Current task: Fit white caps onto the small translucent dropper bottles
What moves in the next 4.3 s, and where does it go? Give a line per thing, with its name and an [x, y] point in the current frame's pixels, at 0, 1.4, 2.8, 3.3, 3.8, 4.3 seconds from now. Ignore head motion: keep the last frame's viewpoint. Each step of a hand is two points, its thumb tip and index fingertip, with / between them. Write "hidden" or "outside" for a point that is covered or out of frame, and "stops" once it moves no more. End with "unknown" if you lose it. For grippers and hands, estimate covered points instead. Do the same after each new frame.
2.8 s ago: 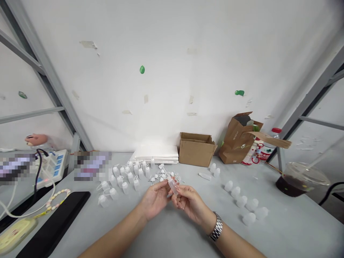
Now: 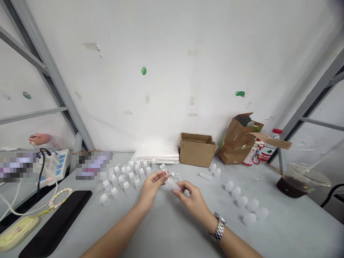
left hand: [167, 176]/[167, 173] [168, 176]/[169, 175] [168, 175]/[170, 175] [168, 174]/[164, 170] [169, 176]/[162, 173] [174, 180]/[174, 176]
right hand: [173, 190]/[174, 189] [176, 191]/[174, 186] [174, 185]/[175, 188] [178, 181]/[172, 195] [180, 179]/[176, 195] [178, 182]/[176, 191]

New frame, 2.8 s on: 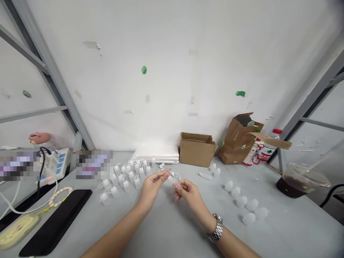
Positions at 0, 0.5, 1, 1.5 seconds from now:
left hand: [168, 175]/[170, 174] [168, 174]/[164, 169] [168, 175]/[162, 172] [173, 179]/[174, 175]
right hand: [174, 184]/[175, 187] [178, 181]/[172, 194] [180, 179]/[176, 194] [178, 181]/[176, 191]

